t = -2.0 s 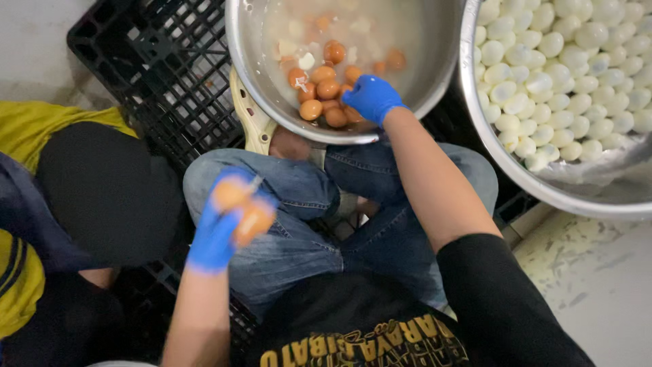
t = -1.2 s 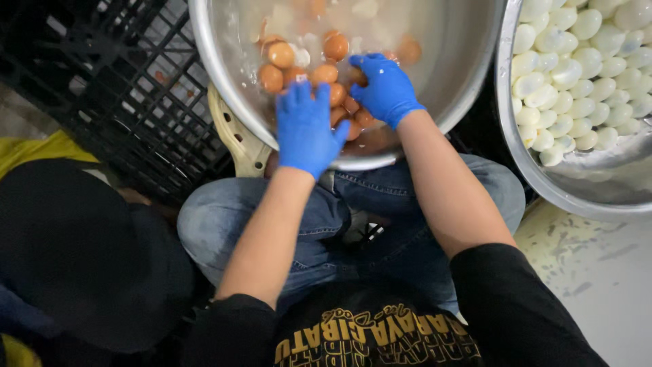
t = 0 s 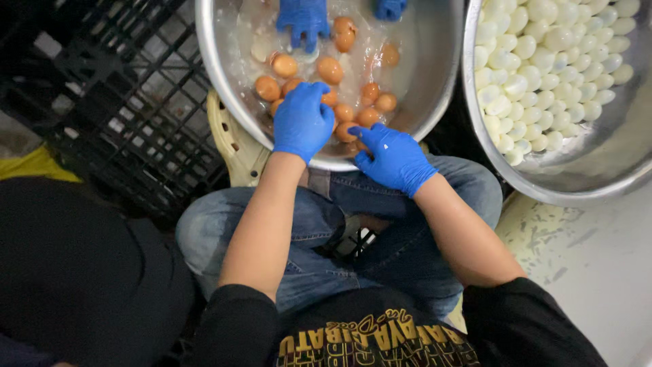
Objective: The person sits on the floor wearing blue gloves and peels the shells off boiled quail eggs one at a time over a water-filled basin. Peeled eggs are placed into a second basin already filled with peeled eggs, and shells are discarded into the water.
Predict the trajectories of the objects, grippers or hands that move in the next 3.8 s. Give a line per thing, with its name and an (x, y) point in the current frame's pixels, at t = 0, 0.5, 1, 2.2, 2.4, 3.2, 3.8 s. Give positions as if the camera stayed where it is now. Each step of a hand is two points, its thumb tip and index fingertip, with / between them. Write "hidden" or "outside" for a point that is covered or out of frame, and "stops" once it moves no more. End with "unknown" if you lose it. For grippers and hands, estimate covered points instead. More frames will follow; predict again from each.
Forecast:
boiled egg: hidden (359, 86) (337, 86) (336, 99) (336, 90) (330, 64) (325, 62)
left hand: (327, 105)/(327, 92) (360, 104)/(353, 72) (338, 104)/(331, 77) (330, 95)/(331, 85) (326, 92)/(332, 75) (325, 68)/(326, 47) (318, 69)/(325, 36)
right hand: (362, 154)/(354, 130) (383, 73)/(360, 79) (345, 91)/(345, 84) (348, 85)/(338, 81) (361, 73)/(349, 73) (350, 48)/(336, 61) (344, 54)/(334, 63)

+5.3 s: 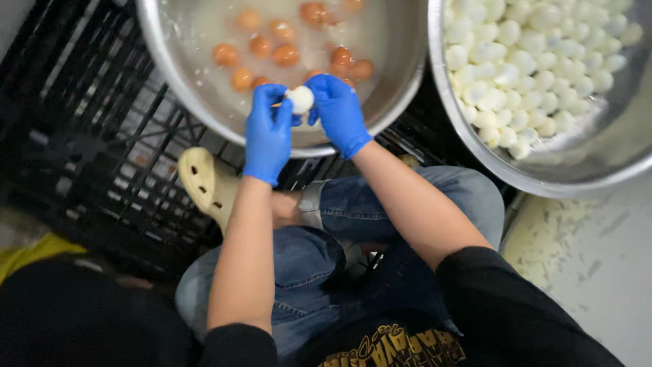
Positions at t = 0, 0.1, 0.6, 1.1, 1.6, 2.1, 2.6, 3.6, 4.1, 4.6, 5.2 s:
boiled egg: (298, 100) (292, 99) (281, 101) (293, 101) (291, 97) (294, 94) (295, 98) (299, 100) (300, 106) (297, 101) (298, 108)
left hand: (288, 101)/(285, 93) (281, 99)/(281, 91) (268, 98)/(271, 92) (281, 105)/(288, 92) (299, 103)/(289, 77) (293, 105)/(286, 79) (303, 111)/(287, 87) (294, 111)/(294, 84) (294, 101)/(285, 100) (301, 100)/(299, 95) (285, 94)/(292, 95)
right hand: (313, 86)/(306, 89) (311, 84)/(301, 88) (298, 87)/(287, 95) (309, 89)/(299, 91) (303, 91)/(302, 93) (316, 82)/(304, 81) (311, 89)/(309, 98) (319, 77)/(309, 93) (309, 88)/(299, 87) (308, 88)/(298, 87) (309, 90)/(299, 93)

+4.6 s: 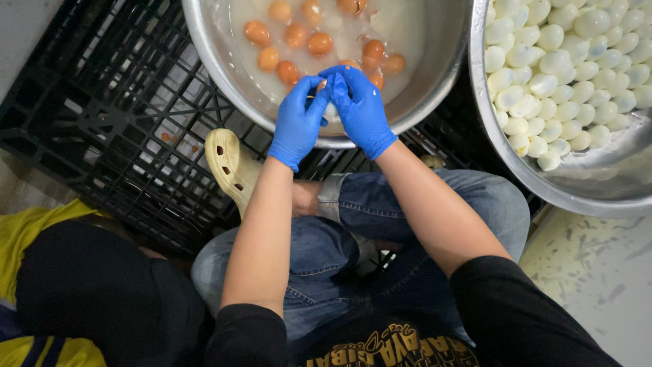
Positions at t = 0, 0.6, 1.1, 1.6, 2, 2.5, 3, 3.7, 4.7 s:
boiled egg: (325, 92) (324, 99) (332, 85) (329, 97) (317, 96) (302, 77) (306, 70) (325, 69) hidden
left hand: (328, 91)/(327, 86) (313, 83)/(320, 85) (312, 86)/(299, 68) (317, 86)/(322, 94) (318, 85)/(321, 88) (308, 75)/(306, 48) (311, 76)/(301, 47) (307, 67)/(322, 59) (314, 88)/(305, 78)
right hand: (338, 78)/(328, 77) (337, 81)/(327, 83) (344, 78)/(340, 67) (340, 78)/(334, 68) (351, 69)/(338, 66) outside (343, 32)/(318, 41) (342, 72)/(335, 50) (346, 113)/(342, 94)

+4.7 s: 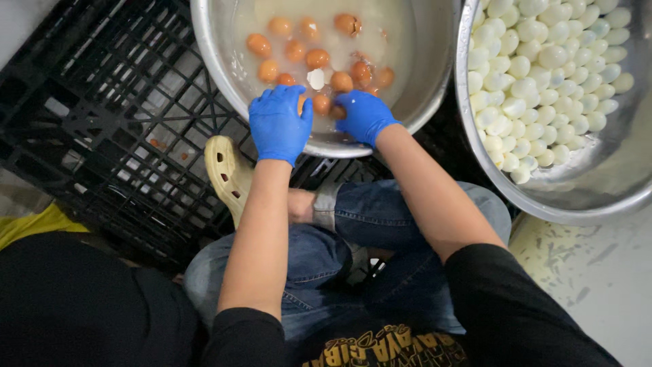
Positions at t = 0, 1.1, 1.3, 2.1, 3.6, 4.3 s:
boiled egg: (304, 104) (332, 93) (327, 96) (326, 93) (324, 108) (313, 103)
left hand: (309, 101)/(301, 91) (338, 109)/(326, 82) (337, 111)/(327, 90) (321, 110)/(322, 78) (311, 104)/(315, 83) (323, 109)/(311, 74)
right hand: (337, 126)/(334, 108) (340, 100)/(339, 87) (343, 92)/(340, 91) (340, 94)/(333, 77) (328, 110)/(326, 83) (324, 94)/(315, 85)

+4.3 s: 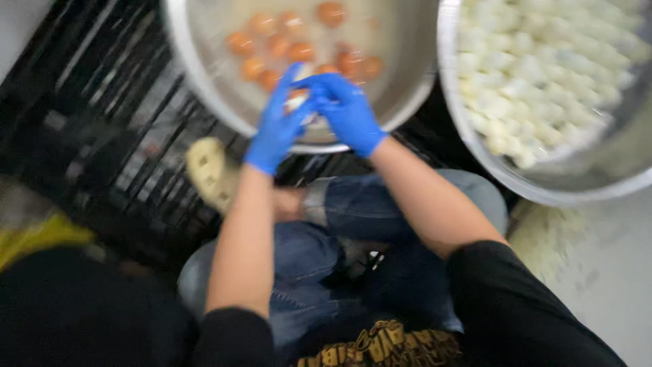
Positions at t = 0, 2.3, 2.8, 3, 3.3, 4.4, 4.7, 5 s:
boiled egg: (298, 101) hidden hidden hidden hidden (330, 96) (331, 95) (320, 95)
left hand: (309, 106)/(295, 70) outside outside outside outside (323, 100)/(319, 95) (323, 102)/(321, 85) (315, 99)/(315, 83)

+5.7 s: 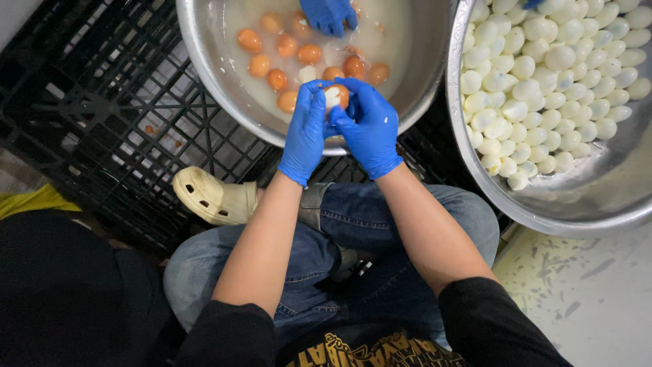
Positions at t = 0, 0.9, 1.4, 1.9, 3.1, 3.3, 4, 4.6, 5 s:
boiled egg: (335, 99) (332, 111) (316, 103) (317, 105) (322, 96) (323, 95) (334, 107) (344, 114) (336, 107)
left hand: (317, 95)/(328, 88) (328, 102)/(334, 102) (303, 97)/(311, 87) (311, 98)/(313, 90) (329, 108)/(322, 78) (336, 109)/(322, 80) (342, 125)/(335, 84) (346, 125)/(343, 102) (348, 122)/(340, 92)
right hand: (335, 108)/(341, 79) (343, 100)/(333, 87) (348, 91)/(341, 81) (334, 102)/(333, 95) (339, 105)/(343, 100) (343, 104)/(348, 100) (356, 109)/(348, 69) (364, 96)/(351, 95) (359, 111)/(360, 98)

